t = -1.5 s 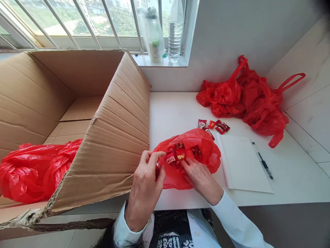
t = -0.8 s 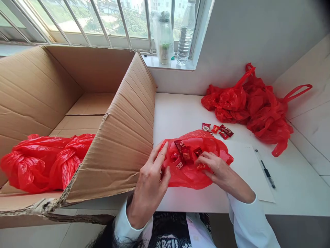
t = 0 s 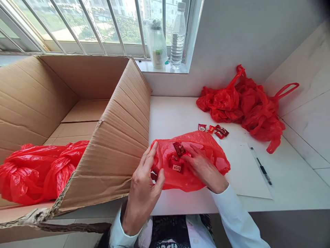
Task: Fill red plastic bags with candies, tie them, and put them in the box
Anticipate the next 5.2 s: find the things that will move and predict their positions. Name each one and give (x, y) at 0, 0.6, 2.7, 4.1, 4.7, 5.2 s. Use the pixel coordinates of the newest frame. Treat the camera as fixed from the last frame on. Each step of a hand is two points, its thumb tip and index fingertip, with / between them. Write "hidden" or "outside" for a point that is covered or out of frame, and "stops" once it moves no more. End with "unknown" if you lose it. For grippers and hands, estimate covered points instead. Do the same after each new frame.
red plastic bag with candies: (190, 160) (186, 164) (201, 168) (197, 179) (199, 176) (193, 177)
left hand: (160, 167)/(158, 143) (163, 175)/(165, 152) (170, 166)/(150, 145) (196, 153)/(202, 165) (191, 166)/(196, 176) (176, 168)/(178, 178)
right hand: (187, 162)/(178, 161) (195, 159)/(186, 155) unknown

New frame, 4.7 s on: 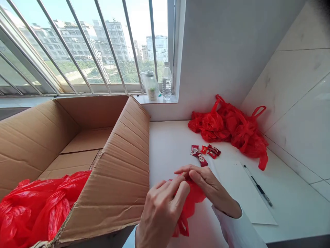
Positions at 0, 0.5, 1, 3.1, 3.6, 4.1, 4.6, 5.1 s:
red plastic bag with candies: (190, 200) (185, 201) (181, 200) hidden hidden hidden hidden hidden
red plastic bag with candies: (211, 125) (211, 125) (211, 125) (211, 125) (208, 123) (205, 115) (181, 185) (180, 182)
left hand: (182, 190)/(187, 200) (169, 192)/(171, 203) (161, 225)/(160, 235) unknown
right hand: (189, 173)/(174, 173) (191, 179)/(181, 181) (202, 164)/(197, 163) (123, 115)/(113, 118) (209, 111)/(211, 109) (207, 110)/(207, 110) (194, 183)/(194, 176) (183, 184)/(181, 173)

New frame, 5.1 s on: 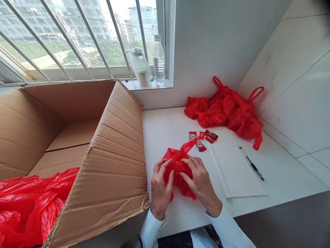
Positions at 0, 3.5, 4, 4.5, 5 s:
red plastic bag with candies: (179, 169) (197, 173) (194, 165) (190, 161) (185, 171)
left hand: (171, 170)/(174, 160) (199, 168)/(207, 168) unknown
right hand: (182, 171)/(180, 161) (218, 182)/(209, 167) (210, 178)/(204, 157) (202, 168)/(197, 158) (202, 179)/(199, 170)

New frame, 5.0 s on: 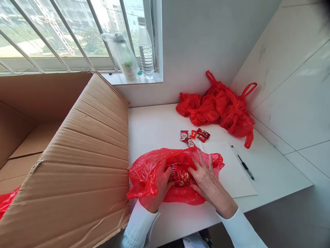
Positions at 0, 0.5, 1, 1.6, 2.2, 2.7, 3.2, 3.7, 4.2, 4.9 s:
small bright red candy: (193, 134) (193, 134) (192, 134) (165, 173) hidden hidden hidden hidden hidden hidden
dark red wrapped candy: (201, 138) (201, 138) hidden hidden (200, 139) (201, 137) (203, 135) (194, 164) (205, 156) (199, 173)
left hand: (170, 180)/(173, 174) (157, 188)/(163, 171) (148, 189)/(157, 178) (150, 188)/(158, 178) (157, 188)/(163, 175) (161, 193)/(156, 206) (158, 200)/(158, 172) (154, 191)/(143, 168) (151, 193)/(141, 172) (153, 200)/(145, 175)
right hand: (192, 183)/(189, 174) (206, 147)/(199, 145) (191, 135)/(190, 134) (188, 148)/(180, 140) (204, 144)/(201, 139) (199, 139)/(199, 136) (200, 138)/(199, 132) (200, 166)/(194, 160) (210, 159)/(205, 155) (207, 176)/(198, 169)

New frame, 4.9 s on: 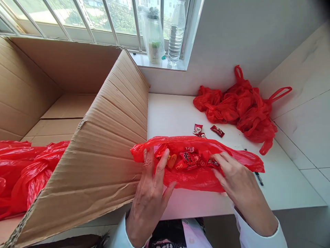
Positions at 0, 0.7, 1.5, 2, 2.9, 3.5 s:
dark red wrapped candy: (213, 163) (221, 155) (232, 144) (213, 131) (217, 133) (217, 133)
left hand: (168, 177)/(167, 152) (170, 177)/(168, 152) (171, 176)/(166, 151) (158, 186)/(172, 178) unknown
right hand: (221, 168)/(212, 160) (220, 168)/(220, 174) (238, 146)/(231, 141) (212, 129)/(211, 130) (236, 146)/(233, 139) (239, 162)/(244, 145)

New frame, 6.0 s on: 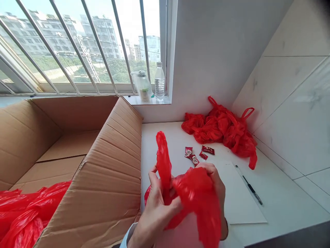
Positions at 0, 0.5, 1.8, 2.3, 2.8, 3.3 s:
red plastic bag with candies: (183, 196) (170, 203) (171, 214) (178, 219) (181, 211) (172, 219)
right hand: (197, 177)/(192, 173) (183, 198)/(175, 184) (179, 208)/(173, 180) (182, 187)/(175, 188) (191, 187)/(197, 188) (187, 194)/(178, 190)

